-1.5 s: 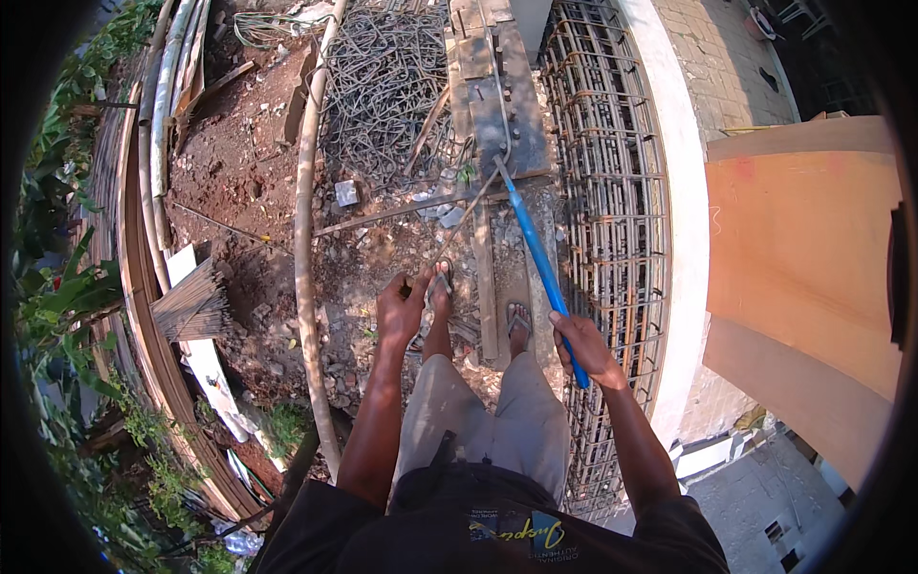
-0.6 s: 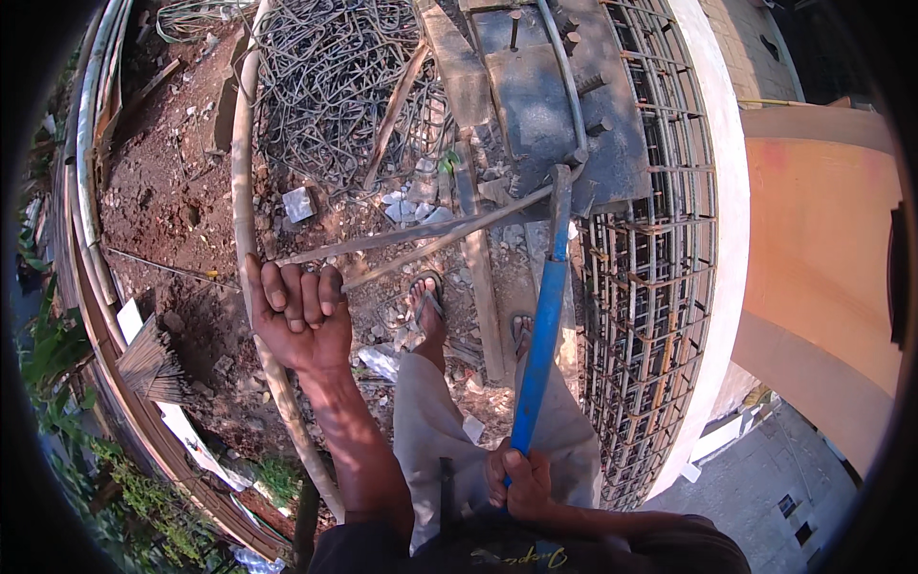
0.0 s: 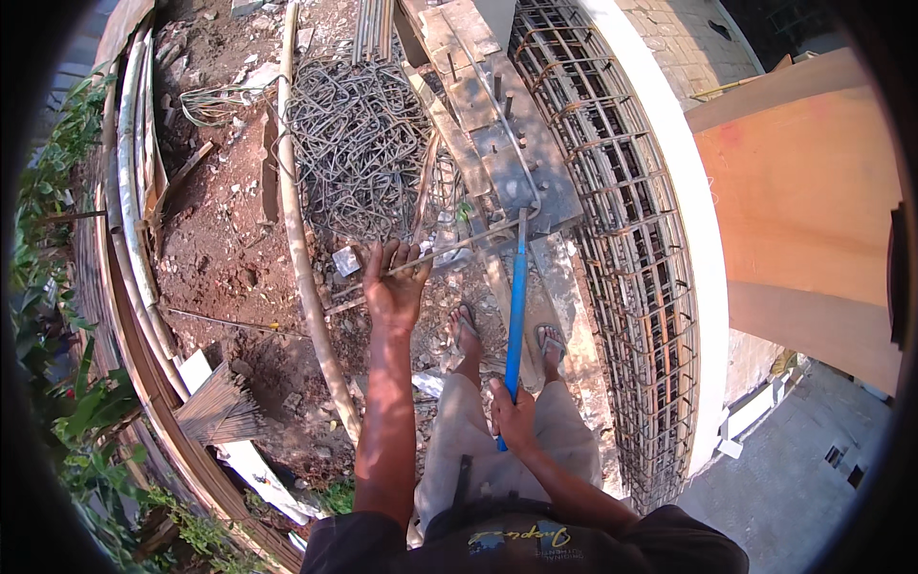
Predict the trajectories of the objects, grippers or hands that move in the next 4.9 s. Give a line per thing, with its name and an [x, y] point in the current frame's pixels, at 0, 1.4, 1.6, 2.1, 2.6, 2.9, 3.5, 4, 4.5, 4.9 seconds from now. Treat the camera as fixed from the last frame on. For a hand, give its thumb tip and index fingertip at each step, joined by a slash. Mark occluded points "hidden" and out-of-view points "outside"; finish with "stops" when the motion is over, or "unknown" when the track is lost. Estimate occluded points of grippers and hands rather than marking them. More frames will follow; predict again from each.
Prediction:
blue-handled rebar bending tool: [516, 319] [498, 340] [491, 337] [500, 348] [674, 337] [750, 321] [613, 276] [601, 251] [628, 260] [634, 253]
bent steel rebar rod: [531, 184] [536, 192] [537, 191] [538, 193] [719, 253] [734, 344] [527, 170] [526, 161] [526, 163] [512, 158]
left hand: [374, 246]/[396, 244] [313, 244]/[341, 271] [315, 223]/[336, 255] [338, 246]/[356, 256] [275, 447]/[273, 348] outside/[157, 502] [352, 228]/[365, 214] [400, 184]/[404, 182] [406, 183]/[406, 181] [396, 182]/[394, 181]
right hand: [496, 380]/[497, 403] [484, 397]/[470, 427] [470, 394]/[459, 428] [478, 396]/[476, 423] [639, 408]/[640, 412] [688, 386]/[701, 326] [576, 293]/[572, 295] [566, 271]/[563, 281] [629, 324]/[628, 330] [674, 264]/[695, 282]

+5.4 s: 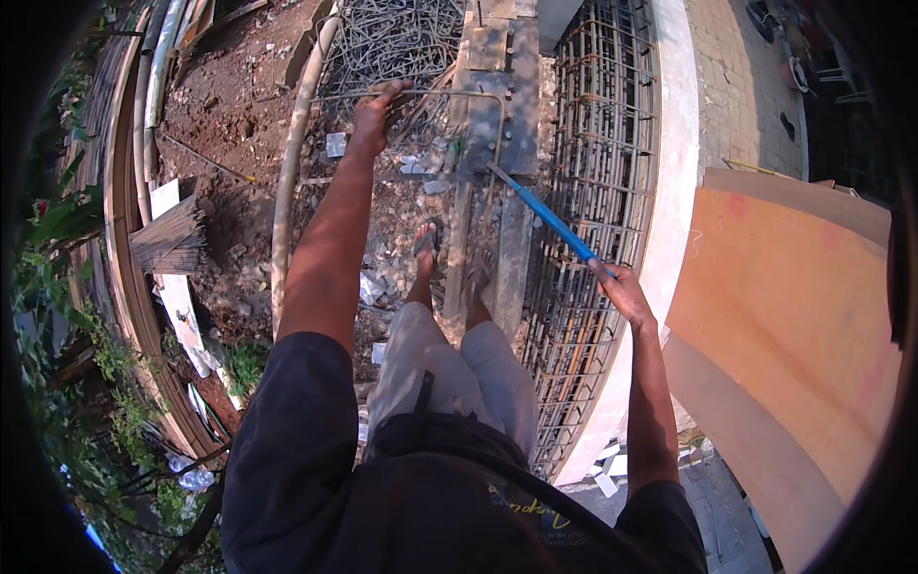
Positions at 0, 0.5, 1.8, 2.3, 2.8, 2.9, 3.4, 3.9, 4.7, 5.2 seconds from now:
blue-handled rebar bending tool: [554, 222] [559, 224] [504, 262] [494, 269] [435, 239] [431, 234] [448, 248] [438, 243] [439, 233] [491, 268]
bent steel rebar rod: [501, 103] [504, 107] [508, 114] [504, 110] [509, 118] [506, 115] [508, 118] [504, 116] [507, 126] [469, 52]
left hand: [398, 81]/[405, 82] [447, 193]/[456, 203] [426, 212]/[415, 220] [422, 208]/[405, 210] [398, 172]/[385, 175] [396, 172]/[382, 168] [418, 154]/[427, 90] [415, 140]/[433, 94] [410, 139]/[433, 99] [420, 136]/[434, 141]
right hand: [596, 262]/[608, 290] [593, 267]/[602, 285] [502, 301]/[506, 321] [481, 322]/[485, 328] [387, 296]/[392, 303] [381, 290]/[386, 297] [395, 294]/[393, 303] [374, 275]/[369, 291] [386, 274]/[388, 289] [433, 336]/[439, 353]

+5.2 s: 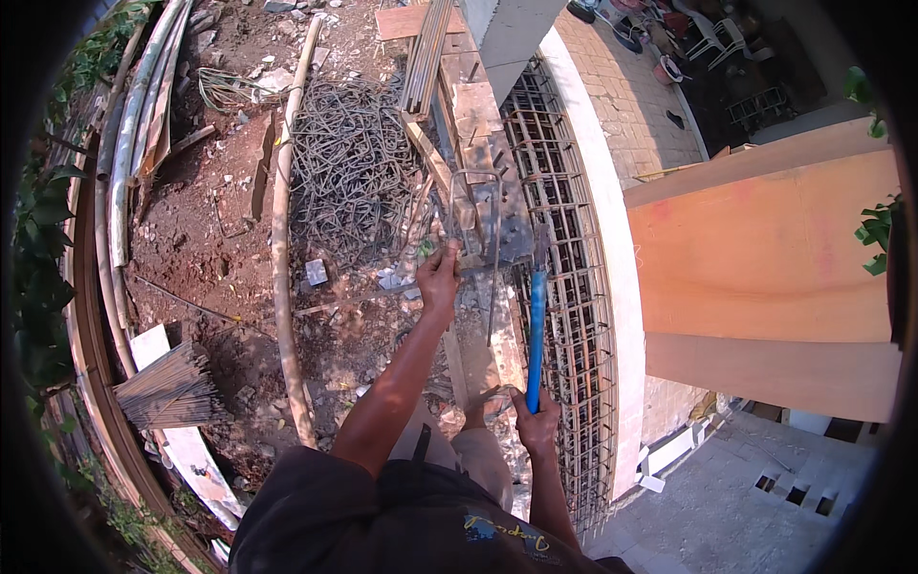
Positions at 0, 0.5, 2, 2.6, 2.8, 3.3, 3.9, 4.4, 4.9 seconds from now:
blue-handled rebar bending tool: [536, 327] [538, 364] [562, 285] [559, 286] [550, 299] [544, 306] [515, 312] [475, 338] [417, 307]
bent steel rebar rod: [478, 172] [466, 150] [468, 150] [466, 145] [472, 137] [477, 135] [473, 177] [464, 197] [468, 163]
left hand: [456, 245]/[462, 248] [452, 187]/[463, 199] [454, 146]/[448, 155] [454, 140]/[445, 161] [455, 131]/[447, 149] [458, 136]/[454, 152] [450, 138]/[444, 154] [441, 140]/[442, 152] [456, 136]/[451, 151]
right hand: [513, 393]/[520, 404] [511, 419]/[517, 434] [601, 301]/[610, 305] [598, 305]/[618, 319] [576, 329]/[591, 347] [572, 346]/[581, 363] [548, 366]/[554, 374] [512, 389]/[517, 394] [413, 358]/[418, 375]

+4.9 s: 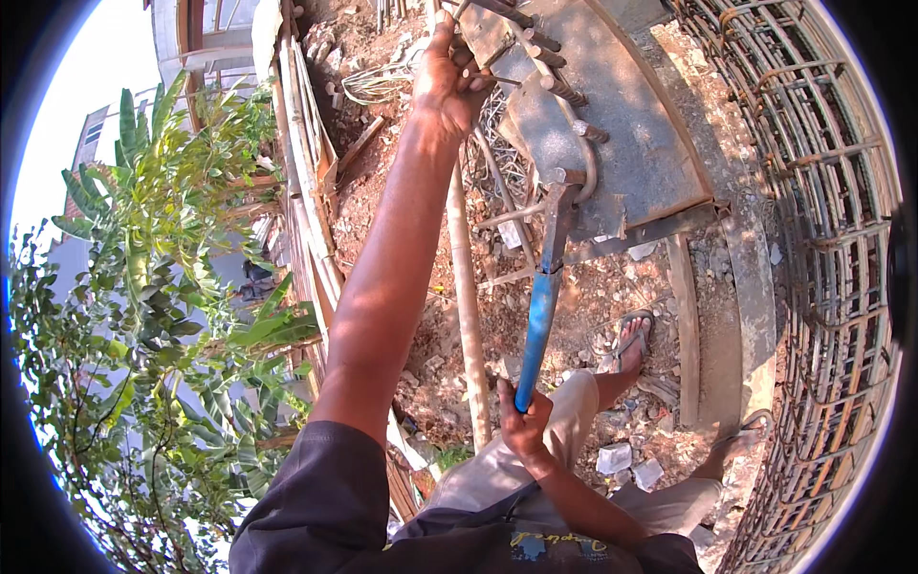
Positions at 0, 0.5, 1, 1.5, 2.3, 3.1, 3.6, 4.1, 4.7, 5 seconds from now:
blue-handled rebar bending tool: [542, 304] [650, 360] [644, 451] [660, 492] [803, 344] [795, 299] [804, 284] [799, 305] [677, 366] [686, 378]
bent steel rebar rod: [519, 36] outside [404, 34] [525, 139] [522, 129] [514, 134] [514, 128] [526, 119] [512, 93] [529, 92]
left hand: [450, 15]/[460, 39] [467, 23]/[488, 37] [382, 74]/[416, 59] [483, 256]/[504, 231] [452, 161]/[466, 181] [459, 147]/[470, 173] [520, 123]/[510, 155] [520, 127]/[509, 152] [503, 112]/[486, 143] [511, 104]/[506, 133]
right hand: [508, 389]/[515, 413] [593, 465]/[602, 471] [573, 531]/[574, 545] [577, 550]/[573, 571] unknown

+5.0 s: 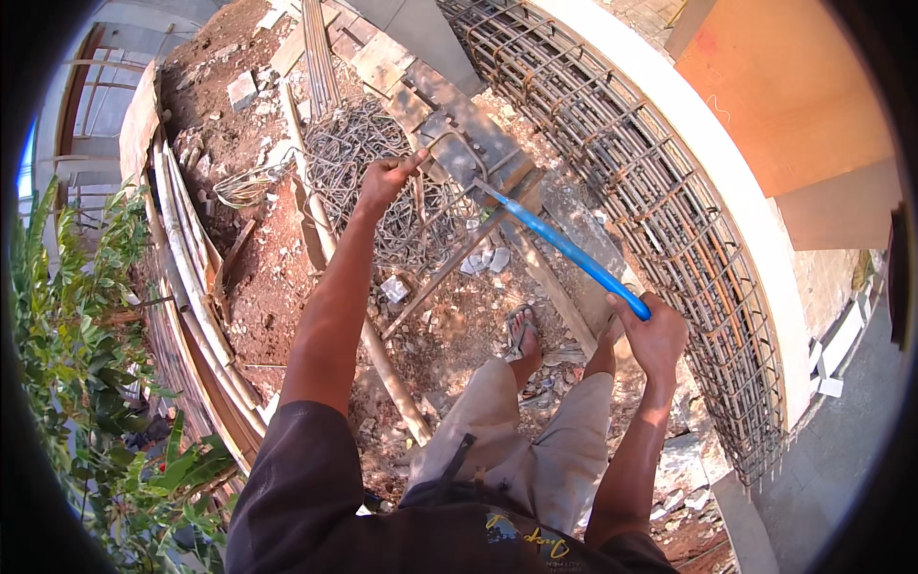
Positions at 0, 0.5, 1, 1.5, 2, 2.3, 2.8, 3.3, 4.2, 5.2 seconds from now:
blue-handled rebar bending tool: [567, 248] [566, 249] [560, 265] [534, 282] [435, 310] [477, 282] [627, 324] [604, 345] [621, 260] [610, 189]
bent steel rebar rod: [429, 148] [432, 150] [426, 152] [418, 152] [418, 150] [434, 151] [439, 164] [463, 134] [470, 126] [458, 131]
left hand: [423, 155]/[413, 178] [429, 155]/[418, 180] [424, 156]/[413, 182] [420, 158]/[411, 183] [413, 153]/[405, 185] [426, 156]/[417, 190] [405, 186]/[397, 190] [431, 201]/[421, 168] [402, 107]/[413, 123] [390, 109]/[400, 123]
right hand: [615, 302]/[637, 314] [623, 306]/[647, 323] [614, 328]/[635, 336] [589, 353]/[598, 360] [437, 370]/[452, 387] [467, 357]/[469, 363] [616, 399]/[622, 419] [579, 402]/[586, 417] [656, 321]/[671, 336] [669, 191]/[692, 186]

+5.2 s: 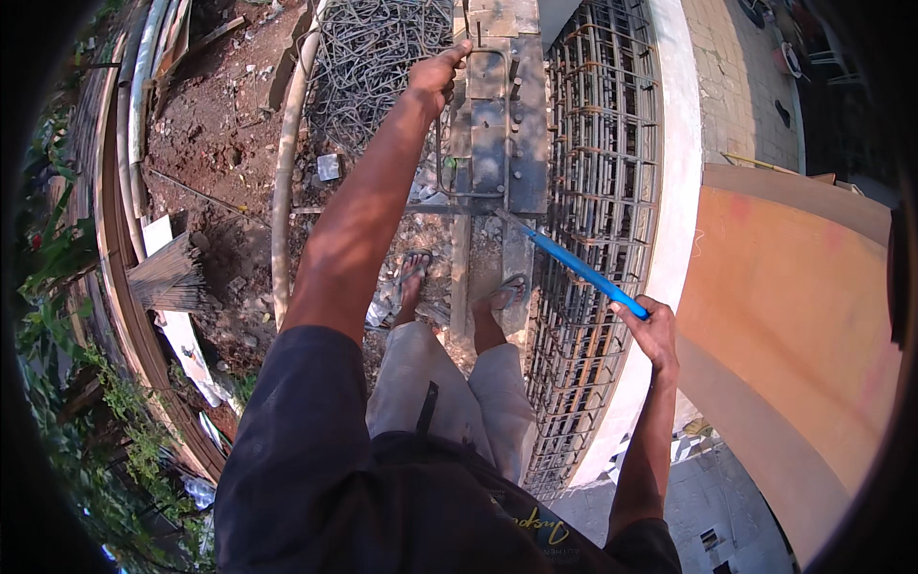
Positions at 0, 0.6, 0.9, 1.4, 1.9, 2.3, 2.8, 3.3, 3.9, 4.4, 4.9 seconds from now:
blue-handled rebar bending tool: [577, 265] [562, 266] [557, 281] [518, 282] [495, 280] [443, 283] [382, 224] [562, 373] [528, 359] [577, 307] [575, 220]
bent steel rebar rod: [506, 115] [496, 116] [482, 108] [504, 105] [473, 102] [456, 118] [472, 81] [459, 134] hidden hidden hidden
left hand: [469, 43]/[464, 62] [466, 40]/[458, 56] [462, 32]/[444, 51] [466, 32]/[449, 49] [454, 26]/[447, 38] [442, 24]/[432, 39] [453, 24]/[444, 35] [449, 83]/[466, 95] [211, 63]/[246, 83] [381, 371]/[384, 376] [374, 332]/[375, 328]
right hand: [614, 309]/[631, 318] [605, 308]/[626, 329] [582, 319]/[603, 338] [528, 345]/[537, 371] [506, 354]/[514, 363] [456, 356]/[466, 360] [351, 277]/[351, 286] [512, 403]/[504, 418] [502, 374]/[501, 389] [545, 326]/[547, 341] [546, 263]/[558, 269]

